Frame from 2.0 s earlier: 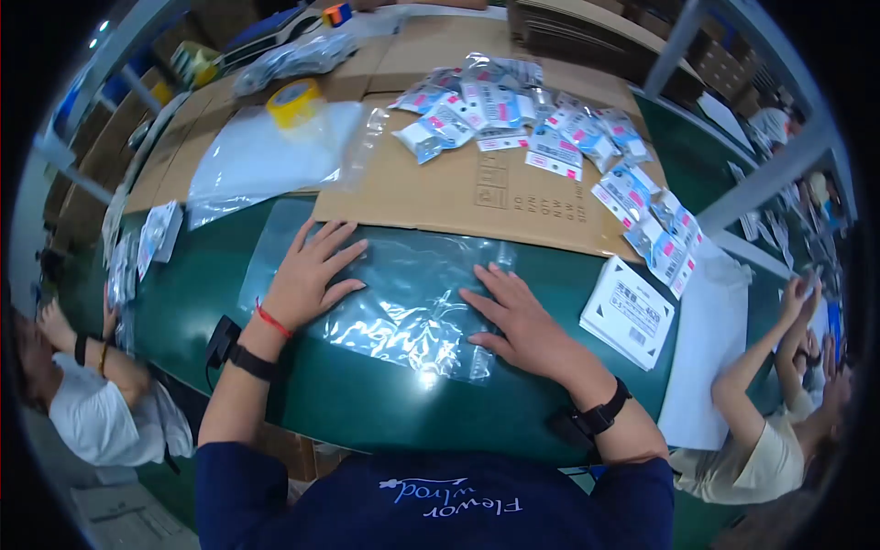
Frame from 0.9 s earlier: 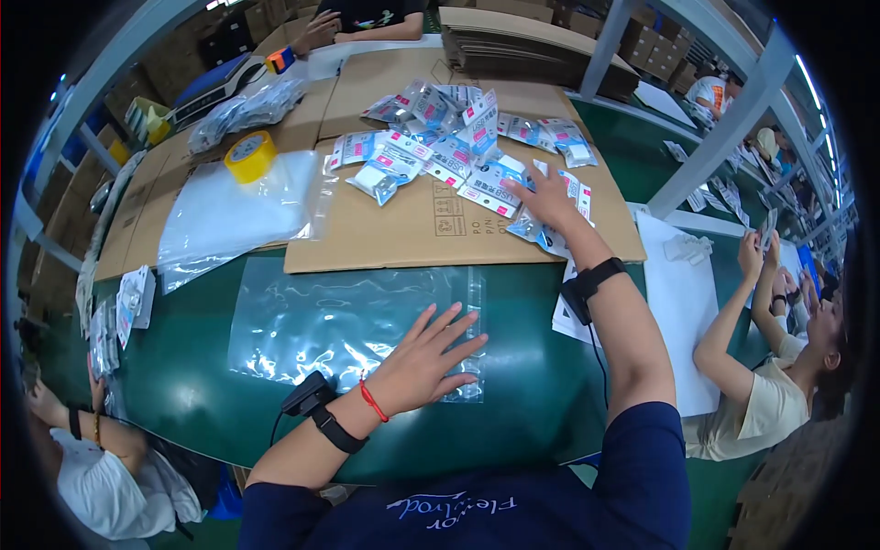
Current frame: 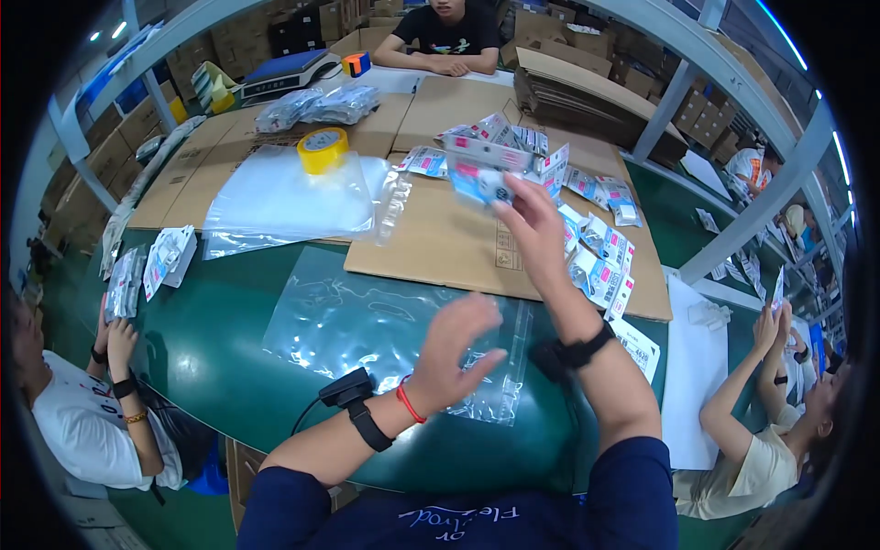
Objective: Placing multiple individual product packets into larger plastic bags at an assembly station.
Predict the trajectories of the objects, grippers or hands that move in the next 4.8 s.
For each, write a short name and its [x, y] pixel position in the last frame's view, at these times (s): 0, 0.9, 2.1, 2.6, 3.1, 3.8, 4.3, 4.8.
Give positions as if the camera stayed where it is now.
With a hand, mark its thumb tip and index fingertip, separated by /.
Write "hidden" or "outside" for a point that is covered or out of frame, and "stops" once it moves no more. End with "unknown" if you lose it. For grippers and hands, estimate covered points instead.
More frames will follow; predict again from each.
USB charger packet: [480, 183] [471, 302] [496, 328] [468, 363] [465, 353] [467, 345] hidden hidden
USB charger packet: hidden [588, 246] [511, 303] [472, 345] [466, 337] [468, 327] [458, 279] [481, 287]
USB charger packet: hidden [614, 244] [614, 244] [614, 244] [602, 228] [563, 266] [462, 337] [481, 352]
left hand: [507, 368]/[513, 327] [455, 299]/[471, 300] [484, 349]/[486, 309] [456, 310]/[478, 299] [459, 318]/[455, 289] [459, 304]/[462, 275] [451, 299]/[441, 270] [465, 317]/[454, 279]
right hand: [498, 209]/[504, 177] [570, 264]/[594, 240] [525, 327]/[514, 295] [495, 383]/[461, 356] [583, 240]/[600, 224] [565, 311]/[578, 257] [484, 389]/[450, 364] [493, 349]/[485, 323]

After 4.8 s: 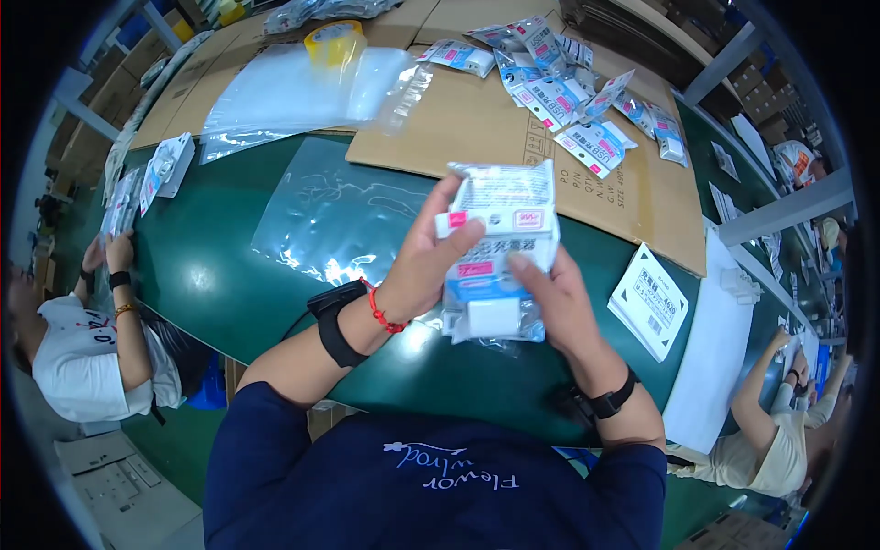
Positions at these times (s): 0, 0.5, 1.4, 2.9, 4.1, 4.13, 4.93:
large clear plastic bag: [389, 224] [404, 243] [408, 252] [426, 282] [429, 287] [429, 286] [436, 280]
USB charger packet: [503, 192] [599, 151] hidden hidden hidden hidden hidden
USB charger packet: [495, 268] [595, 228] [548, 317] [402, 276] [332, 241] [326, 240] [334, 243]
left hand: [480, 223]/[472, 179] [487, 258]/[481, 250] [501, 276]/[502, 266] [540, 435]/[544, 422] [422, 284]/[410, 226] [421, 284]/[408, 225] [504, 280]/[477, 204]
right hand: [509, 266]/[503, 235] [617, 212]/[610, 192] [546, 295]/[531, 274] [444, 281]/[445, 267] [477, 291]/[464, 279] [490, 296]/[475, 286] [535, 209]/[526, 163]

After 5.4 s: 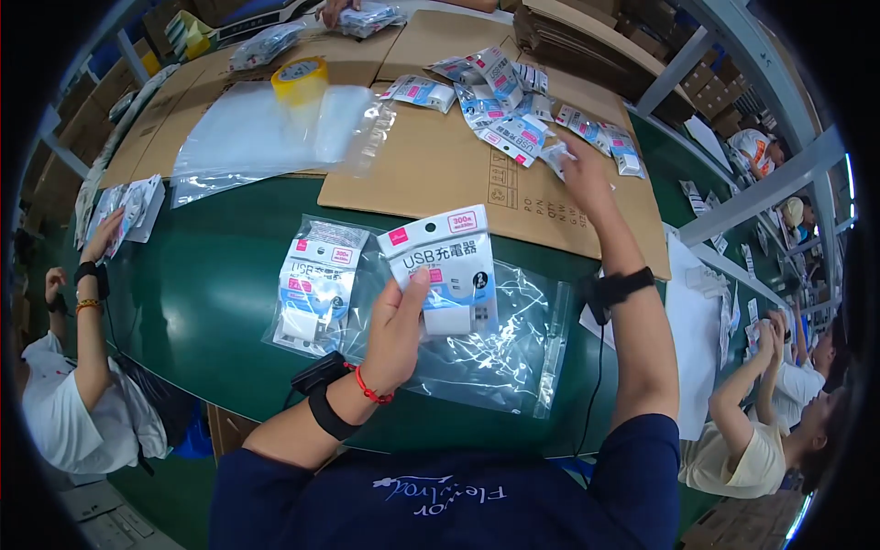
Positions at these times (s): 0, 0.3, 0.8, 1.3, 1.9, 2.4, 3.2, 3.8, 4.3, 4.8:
large clear plastic bag: [419, 319] [419, 319] [419, 319] [419, 319] [419, 319] [419, 319] [419, 319] [419, 319] [427, 315] [438, 322]
USB charger packet: [444, 272] [443, 278] [443, 278] [465, 297] [478, 319] [480, 326] [463, 334] [540, 326] [554, 342] [565, 370]
USB charger packet: [561, 158] [564, 175] [568, 183] [539, 227] [498, 279] [505, 278] [513, 282] [611, 275] [597, 296] [552, 330]
left hand: [418, 270]/[437, 260] [417, 275]/[438, 266] [417, 271]/[439, 261] [434, 289]/[453, 277] [455, 302]/[459, 272] [461, 316]/[465, 294] [437, 309]/[442, 294] [474, 323]/[469, 314] [481, 342]/[473, 339] [501, 349]/[498, 345]
right hand: [555, 157]/[560, 134] [555, 177]/[578, 149] [556, 193]/[576, 169] [522, 251]/[546, 206] [498, 320]/[501, 256] [501, 310]/[500, 271] [487, 316]/[498, 257] [570, 293]/[569, 259] [567, 310]/[559, 283] [561, 342]/[551, 317]

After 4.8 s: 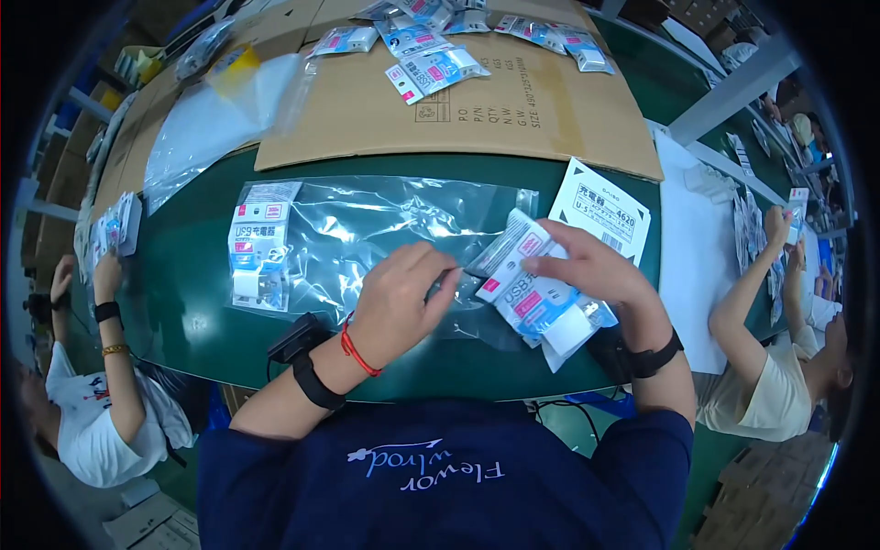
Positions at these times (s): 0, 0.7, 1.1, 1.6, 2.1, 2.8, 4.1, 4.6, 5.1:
large clear plastic bag: [385, 254] [348, 269] [356, 252] [352, 257] [366, 256] stops
USB charger packet: [540, 294] [360, 272] [303, 255] [284, 264] [265, 232] [239, 224] stops
USB charger packet: [506, 245] [371, 241] hidden hidden hidden hidden hidden hidden hidden
USB charger packet: hidden hidden hidden [535, 85] [535, 85] [535, 85] [414, 176] [403, 204] [386, 197]
left hand: [456, 275]/[451, 271] [475, 329]/[481, 312] [498, 370]/[500, 351] [494, 369]/[490, 354] [503, 386]/[498, 376] [451, 325]/[458, 262] [422, 242]/[385, 172] [383, 215]/[401, 204] [359, 199]/[391, 196]
right hand: [530, 261]/[519, 234] [404, 263]/[389, 230] [344, 219]/[349, 204] [364, 225]/[362, 232] [341, 204]/[335, 213] [333, 237]/[325, 242] [460, 134]/[438, 130] [473, 84]/[461, 65] [456, 90]/[443, 67]

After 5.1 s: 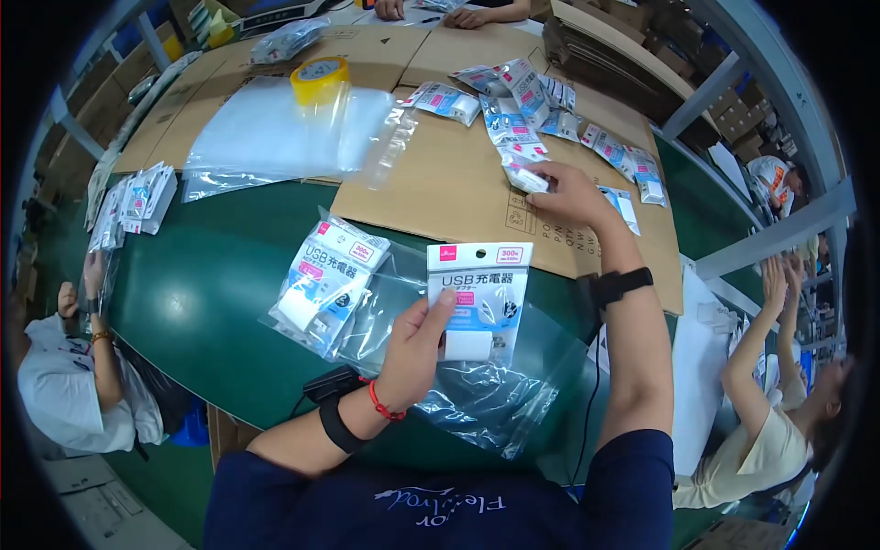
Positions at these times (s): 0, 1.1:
USB charger packet: [477, 302] [541, 349]
USB charger packet: [525, 170] [525, 315]
left hand: [447, 293]/[471, 295] [496, 350]/[494, 289]
right hand: [536, 196]/[529, 167] [563, 372]/[559, 346]

